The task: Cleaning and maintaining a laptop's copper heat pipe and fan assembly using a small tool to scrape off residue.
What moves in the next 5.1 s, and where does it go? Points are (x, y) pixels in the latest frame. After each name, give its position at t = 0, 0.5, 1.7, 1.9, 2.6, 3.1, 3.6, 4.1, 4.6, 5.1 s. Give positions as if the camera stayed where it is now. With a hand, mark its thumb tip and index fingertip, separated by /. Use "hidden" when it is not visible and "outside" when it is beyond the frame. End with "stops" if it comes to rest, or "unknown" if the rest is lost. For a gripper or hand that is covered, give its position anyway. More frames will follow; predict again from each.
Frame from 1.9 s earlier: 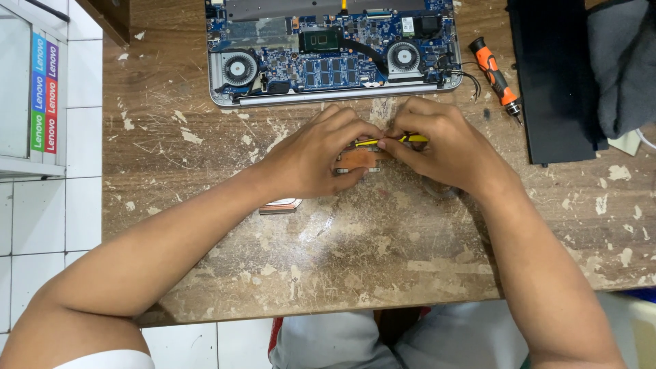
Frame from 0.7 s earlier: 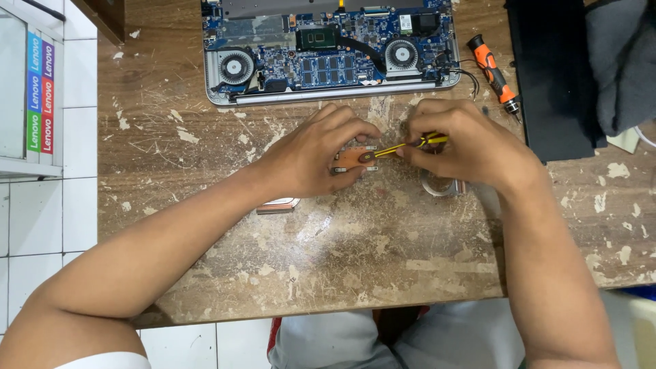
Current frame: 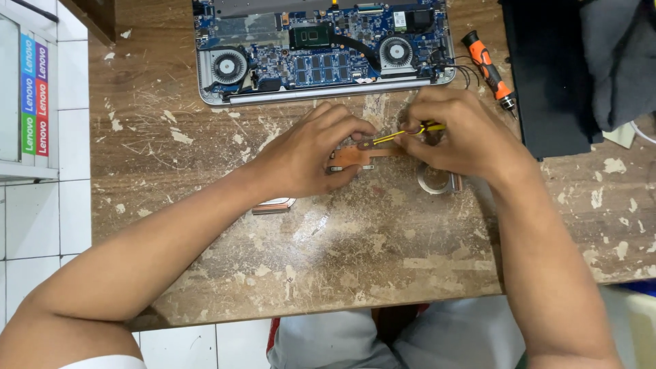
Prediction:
yellow utility knife: (400, 134) (382, 141) (371, 160) (385, 155) (382, 156) (392, 153) (381, 146) (376, 147) stops
right hand: (403, 139)/(410, 137) (381, 147)/(387, 147) (377, 166)/(379, 163) (391, 162)/(395, 158) (387, 163)/(392, 160) (395, 160)/(402, 157) (380, 154)/(388, 146) stops

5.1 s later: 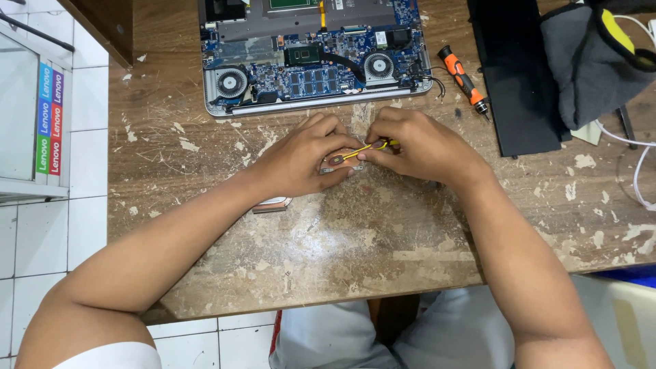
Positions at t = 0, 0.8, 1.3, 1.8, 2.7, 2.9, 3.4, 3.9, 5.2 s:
yellow utility knife: (363, 149) (372, 151) (377, 140) (374, 148) (381, 142) (389, 135) (387, 135) (379, 139) (379, 134)
left hand: (349, 171)/(357, 151) (349, 170)/(357, 150) (349, 172)/(355, 151) (349, 171)/(354, 153) (347, 172)/(351, 149) (348, 170)/(358, 142) (347, 171)/(357, 139) (346, 172)/(357, 139) (347, 170)/(360, 130)
right hand: (366, 159)/(372, 146) (363, 151)/(374, 147) (366, 139)/(386, 135) (366, 147)/(379, 140) (369, 134)/(383, 133) (379, 118)/(400, 123) (376, 130)/(403, 128) (363, 139)/(389, 136) (367, 135)/(392, 131)

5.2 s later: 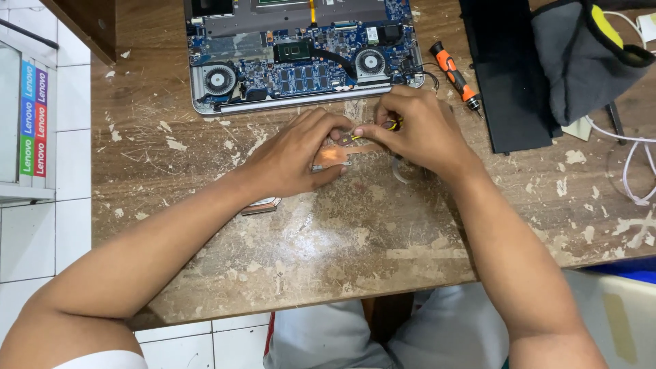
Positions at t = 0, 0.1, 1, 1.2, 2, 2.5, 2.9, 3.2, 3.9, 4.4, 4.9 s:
yellow utility knife: (371, 131) (373, 133) (369, 133) (369, 133) (368, 137) (367, 135) (370, 131) (369, 135) (368, 141) (367, 136) (369, 148)
right hand: (358, 133)/(384, 129) (355, 134)/(382, 130) (357, 134)/(381, 130) (353, 135)/(379, 132) (354, 138)/(380, 133) (351, 137)/(378, 134) (354, 133)/(382, 128) (353, 136)/(380, 132) (354, 143)/(378, 137) (356, 136)/(381, 133) (357, 148)/(381, 146)

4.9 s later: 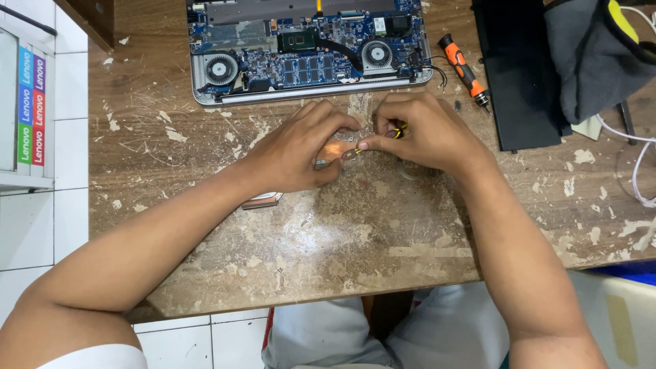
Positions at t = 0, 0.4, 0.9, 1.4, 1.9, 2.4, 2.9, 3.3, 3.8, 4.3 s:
left hand: (333, 163)/(356, 129) (326, 165)/(353, 137) (326, 164)/(351, 143) (326, 164)/(349, 141) (326, 164)/(349, 139) (326, 164)/(350, 138) (326, 164)/(348, 143) (327, 164)/(346, 145) (328, 162)/(347, 138) (327, 162)/(351, 138)
right hand: (362, 143)/(387, 141) (362, 149)/(387, 147) (365, 156)/(386, 153) (368, 163)/(387, 154) stops

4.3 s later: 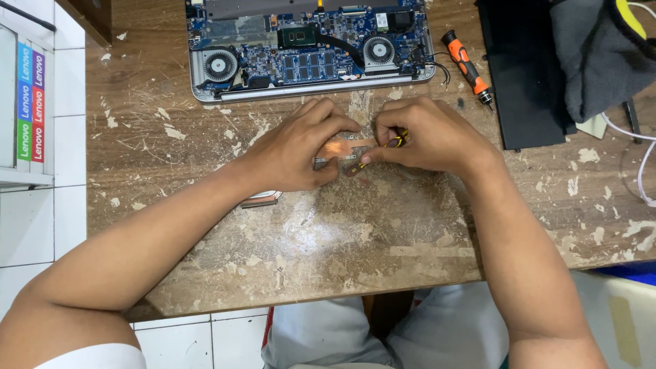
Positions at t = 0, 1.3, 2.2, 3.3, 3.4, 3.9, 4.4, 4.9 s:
left hand: (328, 160)/(352, 136) (330, 163)/(353, 134) (328, 162)/(349, 140) (340, 147)/(338, 147) (338, 148)/(335, 147) (342, 147)/(336, 144) (337, 147)/(332, 145) (336, 152)/(329, 154)

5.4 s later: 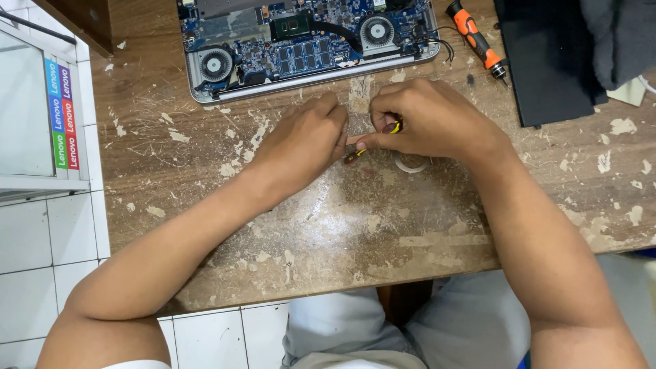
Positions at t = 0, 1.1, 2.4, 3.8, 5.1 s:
yellow utility knife: (373, 142) (372, 139) (388, 116) (378, 131) (381, 137)
copper heat pipe assembly: (324, 148) (329, 147) (352, 142) stops
left hand: (338, 146)/(332, 151) (334, 170)/(342, 126) (325, 160)/(333, 130) (320, 155)/(326, 136) (326, 145)/(326, 136)
right hand: (366, 147)/(388, 132) (385, 147)/(368, 131) (390, 114)/(399, 112) (382, 133)/(378, 128) (384, 135)/(381, 135)

